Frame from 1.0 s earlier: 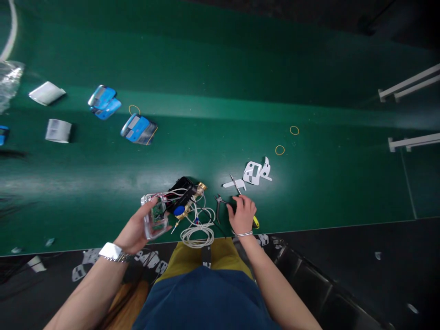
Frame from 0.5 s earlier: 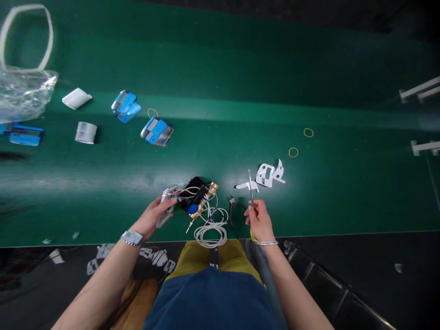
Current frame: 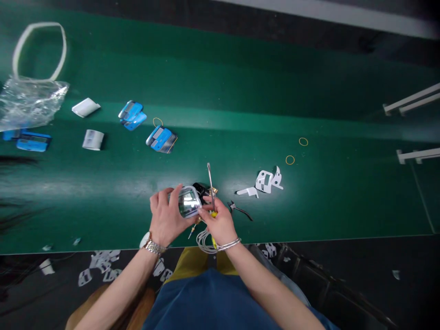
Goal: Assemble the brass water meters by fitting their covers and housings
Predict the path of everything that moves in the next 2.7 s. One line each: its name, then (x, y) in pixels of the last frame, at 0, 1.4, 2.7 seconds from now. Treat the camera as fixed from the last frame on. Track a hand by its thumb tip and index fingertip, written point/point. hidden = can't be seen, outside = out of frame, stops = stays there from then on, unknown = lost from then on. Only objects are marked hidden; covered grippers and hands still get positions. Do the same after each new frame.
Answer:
clear meter cover with circuit board: (189, 202) (233, 233) (231, 211)
brass water meter with black housing: (203, 195) (208, 213) (202, 231)
yellow and black screwdriver: (213, 207) (251, 241) (256, 209)
left hand: (197, 214)/(181, 186) (225, 194)/(228, 192) (224, 209)/(220, 211)
right hand: (199, 210)/(203, 201) (243, 230)/(243, 235) (258, 212)/(251, 204)

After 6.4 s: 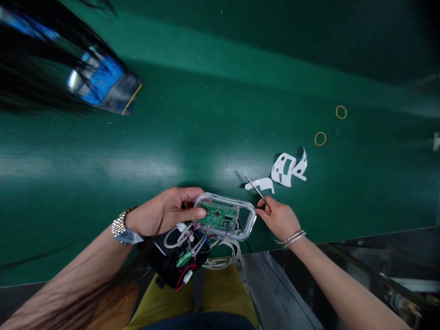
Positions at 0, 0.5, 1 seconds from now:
clear meter cover with circuit board: (225, 216) (216, 228) (212, 222)
brass water meter with black housing: (176, 258) (165, 267) (167, 264)
yellow and black screwdriver: (267, 204) (167, 141) outside
left hand: (208, 214)/(205, 214) (200, 230)/(195, 219) (196, 220)/(196, 213)
right hand: (257, 209)/(261, 207) (154, 153)/(160, 150) outside

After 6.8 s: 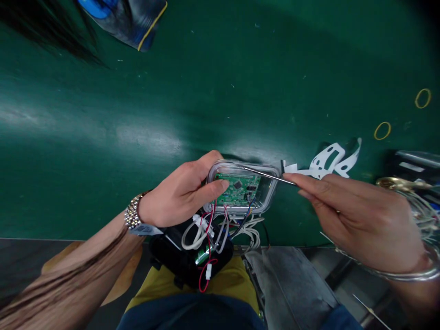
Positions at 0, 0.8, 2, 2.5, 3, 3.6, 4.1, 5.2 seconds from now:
clear meter cover with circuit board: (243, 188) (240, 191) (241, 172) (240, 176) (244, 185) (264, 247) (232, 328) (195, 220)
brass water meter with black housing: (190, 251) (190, 251) (195, 240) (196, 245) (201, 250) (188, 278) (182, 262) (135, 288)
yellow and black screwdriver: (299, 185) (290, 181) (302, 166) (301, 161) (279, 161) stops
left hand: (228, 183)/(221, 186) (228, 187)/(222, 187) (224, 164)/(216, 166) (221, 167)/(215, 168) (222, 170)/(219, 167) (198, 188)/(203, 178) (190, 270)/(184, 238) (175, 264)/(150, 247)
right hand: (308, 197)/(288, 177) (300, 193)/(281, 175) (294, 173)/(292, 152) (300, 169)/(294, 148) (242, 213)/(255, 142) (215, 270)/(261, 194) unknown

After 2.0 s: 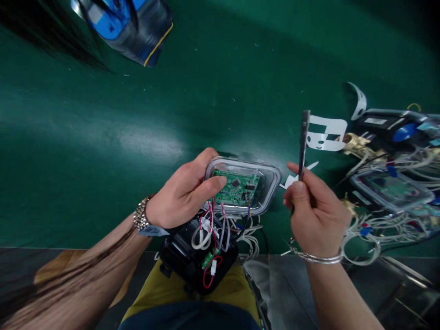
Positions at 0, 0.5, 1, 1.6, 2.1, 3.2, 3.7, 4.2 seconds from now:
clear meter cover with circuit board: (243, 186) (241, 190) (245, 200) (264, 262) outside (198, 234) (183, 283) (173, 297)
brass water meter with black housing: (198, 254) (199, 259) (204, 265) (192, 293) (184, 274) (140, 302) (135, 308) hidden
yellow and black screwdriver: (300, 179) (300, 173) (278, 171) stops
left hand: (226, 178)/(218, 180) (224, 182)/(217, 181) (225, 185)/(222, 181) (202, 204)/(206, 191) (192, 281)/(186, 248) (178, 275)/(154, 260) (174, 279)/(127, 254) unknown
right hand: (293, 186)/(291, 166) (299, 180)/(293, 161) (242, 225)/(256, 159) (217, 283)/(262, 211) unknown

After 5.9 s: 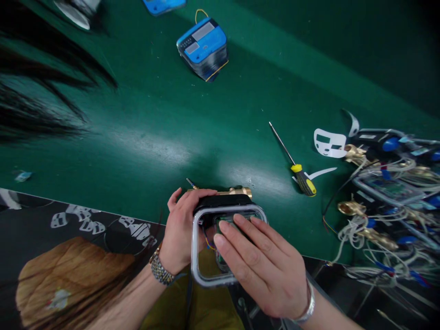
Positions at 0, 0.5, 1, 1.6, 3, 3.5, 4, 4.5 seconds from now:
clear meter cover with circuit board: (228, 244) (223, 198) (223, 201) (229, 215) (218, 218) (195, 232) (190, 234) hidden
brass water meter with black housing: (221, 205) (218, 194) (219, 199) (225, 210) (203, 214) (187, 228) (186, 226) (190, 206)
left hand: (213, 218)/(218, 196) (219, 237)/(210, 176) (222, 233)/(209, 178) (232, 248)/(209, 192) (219, 236)/(175, 188) (210, 242)/(156, 201) (206, 240)/(175, 200) (207, 244)/(197, 211)
right hand: (238, 266)/(216, 243) (235, 213)/(213, 192) (234, 237)/(231, 176) (274, 187)/(253, 199) (411, 227)/(381, 220) (170, 213)/(180, 215) (159, 220)/(183, 221) (163, 230)/(177, 226)

